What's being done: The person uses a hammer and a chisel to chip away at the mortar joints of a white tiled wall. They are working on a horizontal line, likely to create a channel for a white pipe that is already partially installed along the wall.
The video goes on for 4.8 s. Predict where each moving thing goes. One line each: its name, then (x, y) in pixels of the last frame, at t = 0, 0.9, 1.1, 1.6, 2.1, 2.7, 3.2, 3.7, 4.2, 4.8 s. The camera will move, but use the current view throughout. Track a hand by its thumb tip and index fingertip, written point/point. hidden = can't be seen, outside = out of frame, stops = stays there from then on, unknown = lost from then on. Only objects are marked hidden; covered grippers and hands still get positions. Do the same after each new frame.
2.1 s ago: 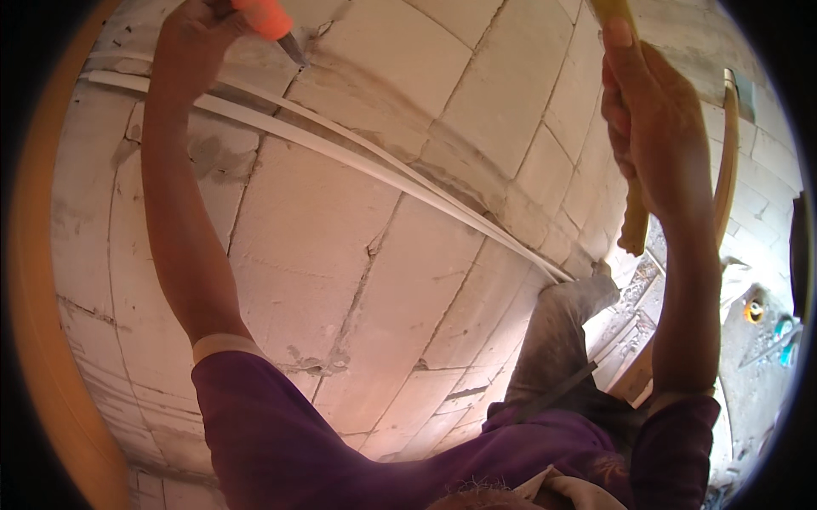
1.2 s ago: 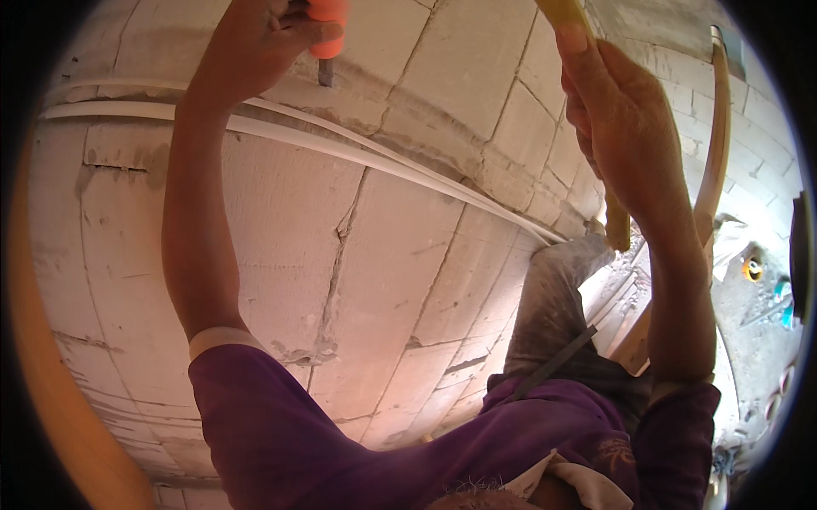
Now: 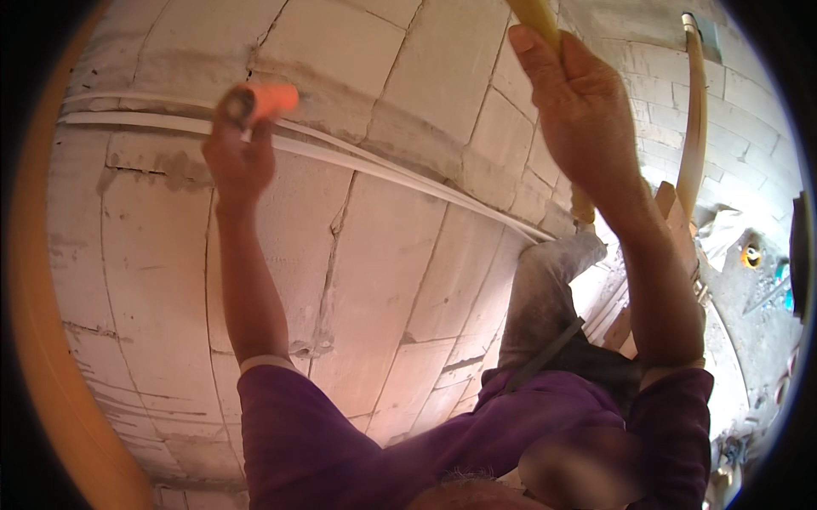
orange-handled chisel: (271, 99) (298, 81) (270, 129) (297, 34) (315, 38) (330, 34) (338, 13) (335, 14) (354, 18) (281, 32)
yellow-handled claw hammer: (546, 45) (442, 49) (532, 60) (558, 73) (537, 80) outside outside outside outside (489, 10)
left hand: (274, 105)/(263, 84) (292, 88)/(288, 63) (275, 133)/(261, 119) (290, 20)/(297, 9) (323, 15)/(330, 3) (346, 12)/outside (349, 13)/(335, 5) (346, 14)/(334, 8) (352, 18)/(330, 22) (282, 3)/outside
right hand: (512, 35)/(526, 87) (410, 59)/(436, 88) (493, 47)/(505, 89) (524, 49)/(547, 93) (509, 66)/(527, 99) outside outside outside outside outside/(470, 6)

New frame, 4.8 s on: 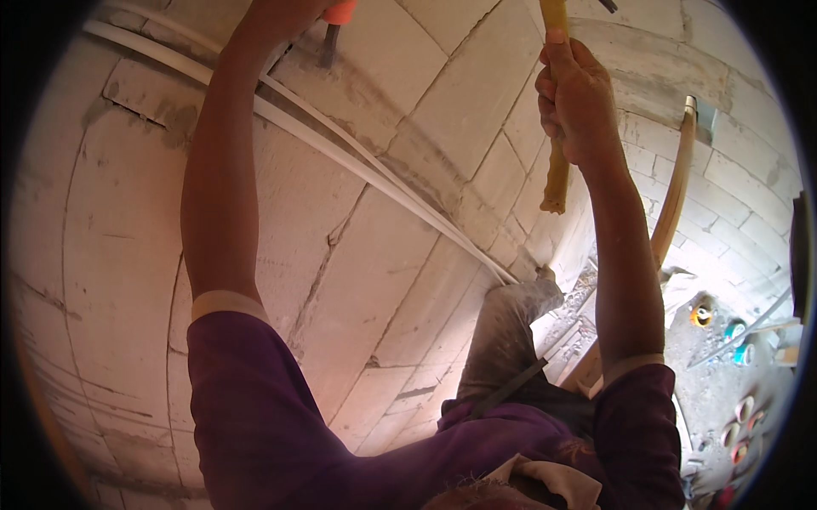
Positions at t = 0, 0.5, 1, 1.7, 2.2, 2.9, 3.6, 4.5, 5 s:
orange-handled chisel: (340, 14) (354, 19) (360, 25) (352, 14) (342, 11) (346, 14) outside (337, 8) (340, 11)
yellow-handled claw hammer: (558, 70) (516, 52) (505, 59) (562, 59) (541, 62) (525, 41) (530, 51) (488, 42) (501, 36)
left hand: outside (373, 0)/outside (379, 6)/outside outside outside outside outside outside outside
right hand: (551, 27)/(540, 60) outside/(492, 30) (484, 2)/(487, 36) (552, 1)/(550, 32) (522, 7)/(520, 41) outside/(492, 4) (503, 7)/(509, 44) outside outside/(471, 5)

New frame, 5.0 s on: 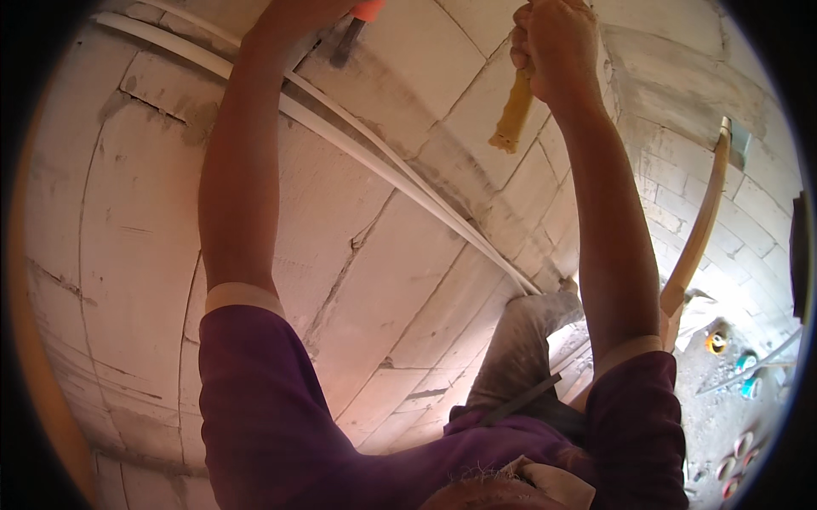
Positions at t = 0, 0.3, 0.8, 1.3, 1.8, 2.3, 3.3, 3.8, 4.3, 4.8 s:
orange-handled chisel: (365, 10) (353, 3) (346, 3) (354, 8) (351, 8) (352, 7) (343, 10) (361, 12) (288, 16) (328, 8)
yellow-handled claw hammer: (536, 45) (567, 39) (552, 47) (531, 42) (536, 40) (582, 60) (628, 82) (566, 76) (524, 93) (588, 81)
left hand: outside outside outside outside outside outside (335, 12)/outside (347, 16)/(364, 10) (274, 25)/outside (306, 5)/outside
right hand: outside/(504, 10) outside outside outside outside outside (610, 31)/(603, 72) (526, 25)/(520, 52) (500, 81)/(508, 114) (564, 59)/(568, 107)

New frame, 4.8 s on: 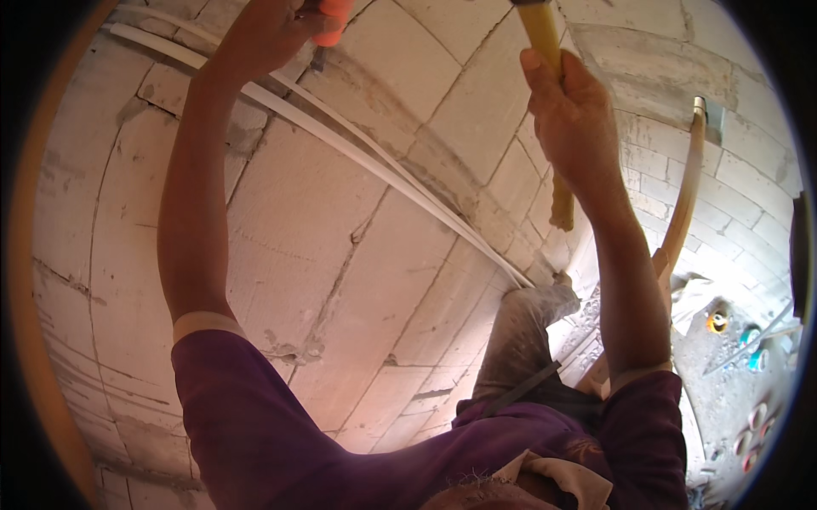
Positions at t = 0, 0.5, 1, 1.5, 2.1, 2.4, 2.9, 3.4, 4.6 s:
orange-handled chisel: (331, 24) (320, 17) (317, 26) (329, 24) (299, 14) (315, 16) (300, 21) (272, 4) (332, 15)
yellow-handled claw hammer: (549, 70) (542, 50) (473, 55) (499, 42) (532, 48) (530, 48) (438, 15) (570, 51) (495, 50)
left hand: (312, 21)/(334, 15) (315, 3)/outside (318, 8)/(332, 7) (315, 18)/(334, 14) (288, 5)/outside (312, 0)/outside (285, 29)/(289, 6) (266, 6)/outside outside
right hand: (526, 54)/(535, 95) outside/(518, 26) outside/(463, 0) outside/(463, 10) (497, 19)/(506, 53) outside (412, 10)/(442, 33) (535, 12)/(536, 43) outside/(456, 21)

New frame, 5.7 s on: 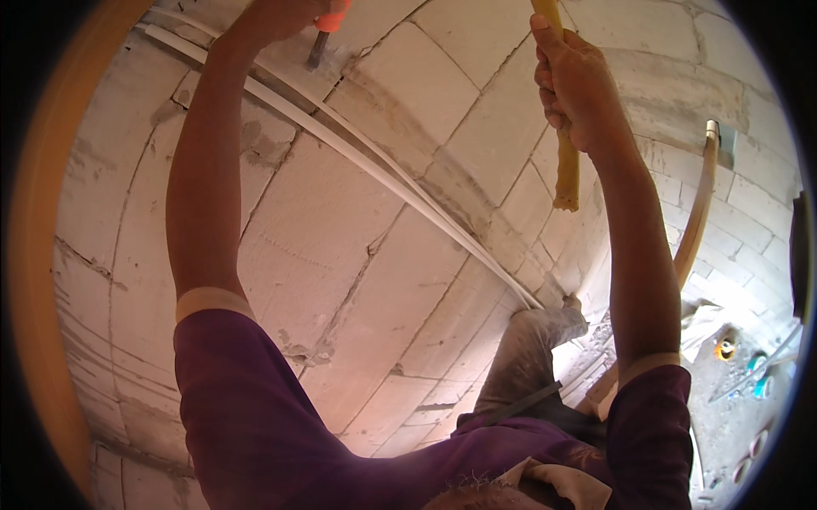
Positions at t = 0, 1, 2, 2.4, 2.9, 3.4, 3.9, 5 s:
orange-handled chisel: (331, 19) (345, 23) (300, 11) (301, 17) (308, 17) (322, 7) (283, 4) outside
yellow-handled claw hammer: (559, 70) (503, 54) (538, 65) (513, 46) (458, 53) (538, 41) (532, 50) (509, 20)
left hand: (336, 2)/outside (351, 4)/outside outside outside outside outside outside outside
right hand: (532, 14)/(545, 58) outside/(467, 20) (510, 4)/(518, 51) outside/(482, 8) outside/(415, 12) outside/(502, 0) outside/(511, 16) outside

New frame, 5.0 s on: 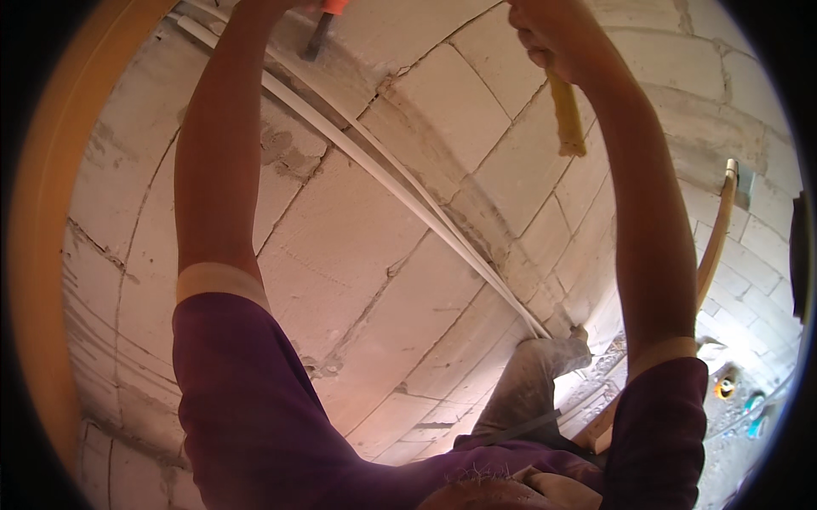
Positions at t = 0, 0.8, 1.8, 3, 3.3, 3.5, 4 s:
orange-handled chisel: (332, 8) (316, 12) (302, 1) (316, 15) (377, 3) (371, 35) (443, 109)
yellow-handled claw hammer: (554, 57) (516, 41) (581, 74) (527, 99) (621, 77) (673, 179) (636, 332)
left hand: outside outside outside (307, 2)/outside (359, 9)/outside (389, 36)/(393, 18) (426, 108)/(445, 84)
right hand: outside outside outside/(533, 5) outside/(440, 1) (588, 27)/(595, 78) (655, 168)/(643, 204) (627, 334)/(629, 339)

